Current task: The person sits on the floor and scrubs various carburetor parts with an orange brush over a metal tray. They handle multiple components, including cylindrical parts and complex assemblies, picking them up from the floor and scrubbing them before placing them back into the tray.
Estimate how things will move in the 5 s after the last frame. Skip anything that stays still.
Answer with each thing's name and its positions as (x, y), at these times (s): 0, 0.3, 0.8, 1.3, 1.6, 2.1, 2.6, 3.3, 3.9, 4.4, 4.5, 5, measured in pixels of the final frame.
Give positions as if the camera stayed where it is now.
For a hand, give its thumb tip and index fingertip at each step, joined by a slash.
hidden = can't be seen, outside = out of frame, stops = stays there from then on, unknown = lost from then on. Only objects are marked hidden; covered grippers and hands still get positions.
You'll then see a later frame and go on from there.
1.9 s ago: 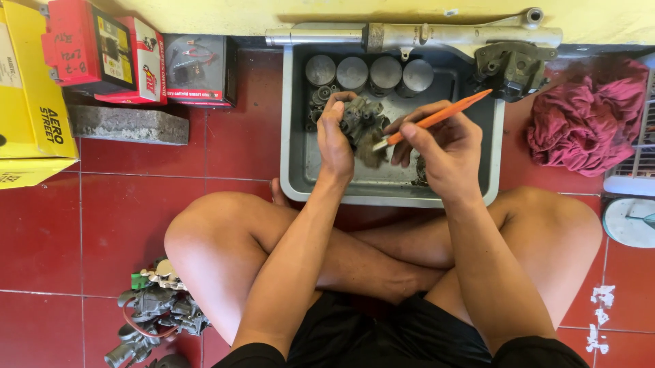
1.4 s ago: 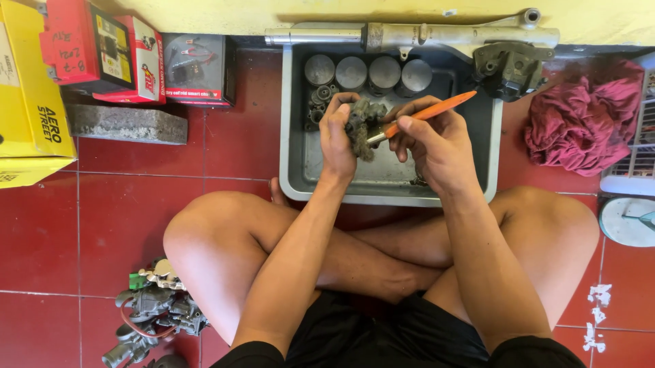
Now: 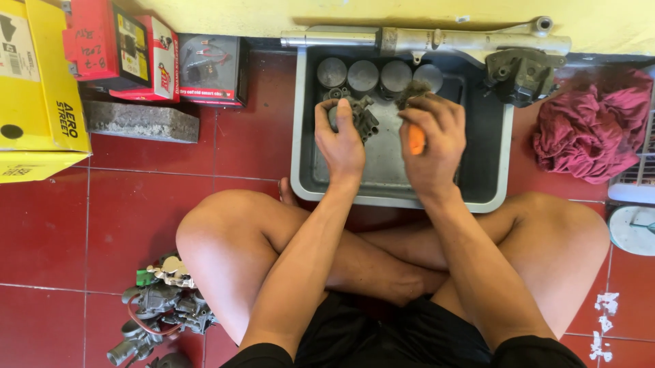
orange-handled brush: (416, 125) (411, 131) (393, 146) (416, 136) (437, 126) (449, 114) (418, 123) (394, 146) (492, 105) (487, 108) (465, 110) (493, 100)
dark grimy carburetor body: (354, 118) (362, 117) (359, 118) (361, 118) (372, 122) (381, 128) (374, 122) (365, 121) (371, 123) (382, 127) (379, 126) (385, 135)
left hand: (339, 103)/(345, 105) (351, 102)/(352, 103) (352, 106)/(347, 106) (338, 105)/(348, 103) (351, 105)/(369, 102) (365, 112)/(379, 107) (357, 106)/(364, 107) (359, 108)/(355, 103) (350, 94)/(366, 94) (359, 105)/(384, 106) (356, 105)/(378, 106) (366, 91)/(389, 112)
right hand: (405, 112)/(402, 116) (396, 117)/(398, 115) (378, 133)/(379, 132) (394, 139)/(399, 133) (425, 132)/(427, 123) (428, 117)/(436, 110) (398, 123)/(407, 114) (383, 135)/(383, 130) (479, 104)/(476, 102) (464, 102)/(470, 102) (445, 108)/(447, 106) (470, 90)/(474, 91)

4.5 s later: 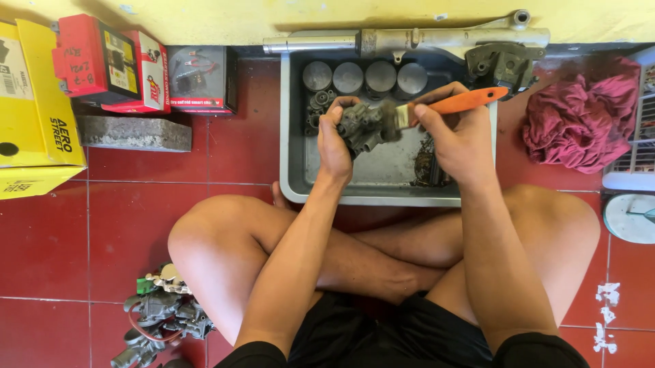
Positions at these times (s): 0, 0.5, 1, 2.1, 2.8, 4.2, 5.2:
orange-handled brush: (443, 106) (471, 95) (451, 110) (402, 149) (455, 113) (414, 141) (454, 112)
dark grimy carburetor body: (361, 127) (367, 135) (354, 126) (337, 123) (347, 103) (352, 119) (373, 133)
left hand: (338, 107)/(360, 107) (344, 93)/(371, 112) (326, 85)/(350, 96) (297, 107)/(327, 94) (352, 88)/(343, 90) (341, 100)/(350, 102) (358, 103)/(382, 106)
right hand: (423, 106)/(425, 103) (447, 87)/(451, 87) (419, 104)/(428, 97) (357, 148)/(368, 134) (415, 102)/(426, 96) (366, 139)/(372, 130) (395, 112)/(398, 105)

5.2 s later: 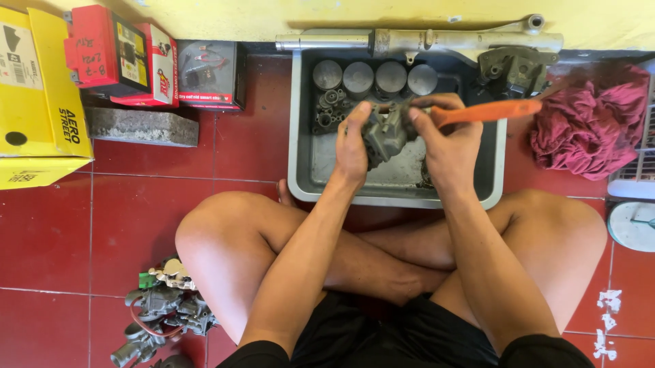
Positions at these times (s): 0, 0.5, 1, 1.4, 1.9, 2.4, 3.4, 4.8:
orange-handled brush: (469, 113) (440, 134) (421, 133) (477, 106) (458, 121) (475, 111) (458, 113) (432, 102)
dark grimy carburetor body: (385, 133) (369, 122) (361, 120) (377, 124) (378, 127) (394, 136) (347, 119) (395, 121)
left hand: (371, 102)/(394, 106) (359, 96)/(361, 94) (352, 99)/(358, 98) (365, 105)/(376, 99) (373, 115)/(380, 103) (394, 130)/(401, 116) (320, 99)/(341, 105) (381, 111)/(367, 119)
right hand: (409, 112)/(411, 105) (380, 140)/(388, 128) (380, 130)/(386, 121) (418, 111)/(426, 99) (395, 131)/(402, 118) (419, 103)/(424, 103) (407, 106)/(418, 101) (410, 122)/(410, 103)

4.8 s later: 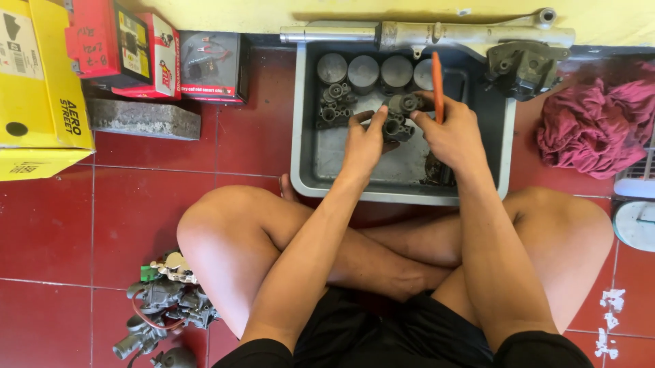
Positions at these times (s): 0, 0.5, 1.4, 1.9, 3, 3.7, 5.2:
orange-handled brush: (438, 97) (417, 102) (406, 106) (400, 109) (388, 116) (372, 157) (192, 315)
dark grimy carburetor body: (400, 116) (391, 116) (377, 110) (374, 109) (368, 112) (376, 98) (376, 98)
grey metal carburetor: (198, 309) (198, 309) (198, 309) (198, 309) (198, 309) (198, 309) (220, 317)
left hand: (387, 106)/(371, 114) (385, 130)/(366, 116) (373, 133)/(355, 125) (377, 131)/(360, 124) (352, 112)/(337, 122) (296, 155)/(296, 140) (186, 345)/(204, 335)
right hand: (415, 117)/(415, 97) (413, 122)/(413, 117) (394, 132)/(398, 95) (393, 133)/(392, 94) (387, 137)/(385, 111) (339, 160)/(336, 157) (188, 333)/(189, 318)

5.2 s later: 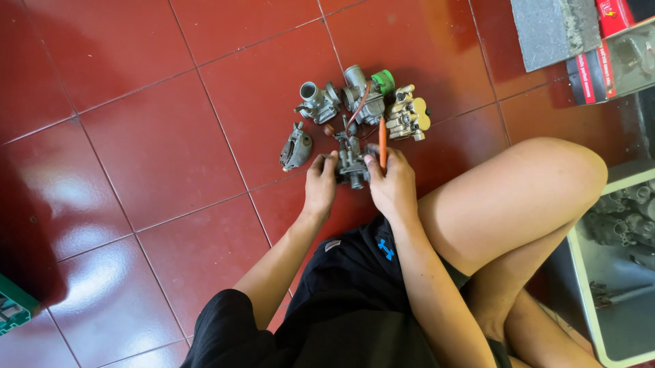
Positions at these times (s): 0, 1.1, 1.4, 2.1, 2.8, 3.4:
orange-handled brush: (383, 151) (369, 157) (375, 175) outside outside outside
grey metal carburetor: (353, 166) (339, 166) (346, 169) (340, 170) stops
metal carburetor part with round cover and spring: (297, 149) (289, 155) (309, 160) (574, 209) outside outside
left hand: (335, 153)/(339, 162) (281, 139)/(287, 143) (279, 128)/(319, 137) (636, 138)/outside outside outside
right hand: (366, 156)/(371, 147) (362, 167)/(367, 159) (357, 174)/(356, 165) outside/(648, 281) outside outside

